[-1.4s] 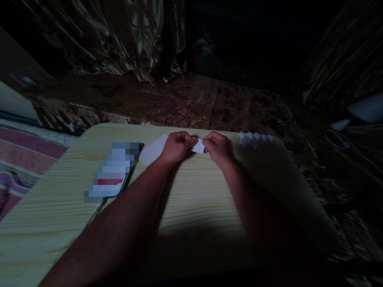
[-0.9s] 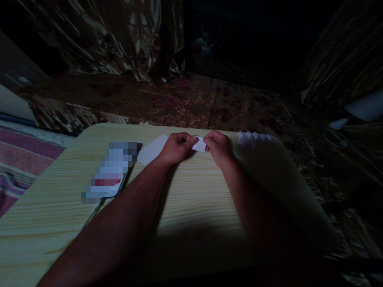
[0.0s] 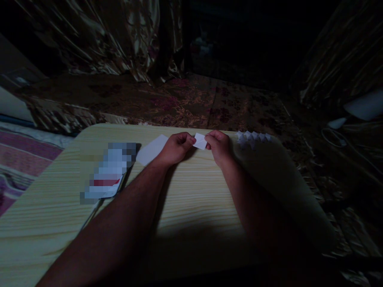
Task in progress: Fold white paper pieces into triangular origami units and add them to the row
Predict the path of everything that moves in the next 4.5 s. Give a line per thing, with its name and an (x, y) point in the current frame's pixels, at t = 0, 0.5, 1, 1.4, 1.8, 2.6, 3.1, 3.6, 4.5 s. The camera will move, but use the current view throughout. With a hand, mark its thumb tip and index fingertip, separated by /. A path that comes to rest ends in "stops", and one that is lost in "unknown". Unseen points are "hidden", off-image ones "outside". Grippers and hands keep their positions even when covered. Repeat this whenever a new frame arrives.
folded white paper piece: (200, 141) (198, 138) (194, 141) (193, 146) (194, 149) (195, 141) (194, 144) stops
left hand: (197, 140)/(193, 146) (199, 142)/(194, 143) (194, 140)/(190, 141) (195, 143)/(194, 143) (194, 145)/(192, 145) (196, 142)/(195, 140) (197, 144)/(194, 144) (198, 148)/(194, 151) (196, 149)/(193, 152)
right hand: (206, 137)/(206, 139) (204, 136)/(204, 137) (200, 139)/(200, 139) (198, 143)/(197, 144) (198, 145)/(197, 146) (202, 139)/(202, 139) (199, 142)/(199, 141) (199, 142)/(199, 141) (199, 139)/(199, 142)

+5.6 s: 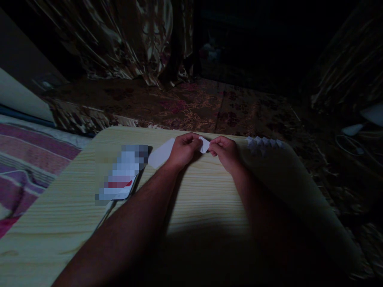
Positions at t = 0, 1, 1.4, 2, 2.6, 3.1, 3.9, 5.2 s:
left hand: (203, 142)/(204, 140) (202, 143)/(204, 138) (203, 144)/(204, 139) (204, 143)/(202, 141) (204, 142)/(202, 141) (204, 142)/(204, 140) (204, 141)/(201, 140) (207, 148)/(206, 144)
right hand: (210, 145)/(211, 144) (208, 143)/(208, 142) (212, 139)/(212, 142) (205, 147)/(213, 142) (211, 142)/(212, 135) (213, 143)/(210, 140) (211, 142)/(211, 140) (210, 145)/(210, 146)

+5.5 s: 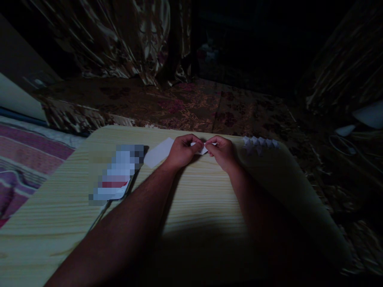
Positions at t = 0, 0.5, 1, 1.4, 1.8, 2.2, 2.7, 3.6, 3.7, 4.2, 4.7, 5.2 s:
folded white paper piece: (202, 148) (202, 149) (201, 140) (205, 140) stops
left hand: (203, 144)/(203, 146) (201, 144)/(200, 146) (197, 137)/(196, 138) (201, 140)/(201, 141) (203, 141)/(202, 143) (201, 142)/(201, 142) (201, 142)/(199, 143) (201, 144)/(199, 145) (201, 144)/(199, 145) (201, 142)/(200, 142) stops

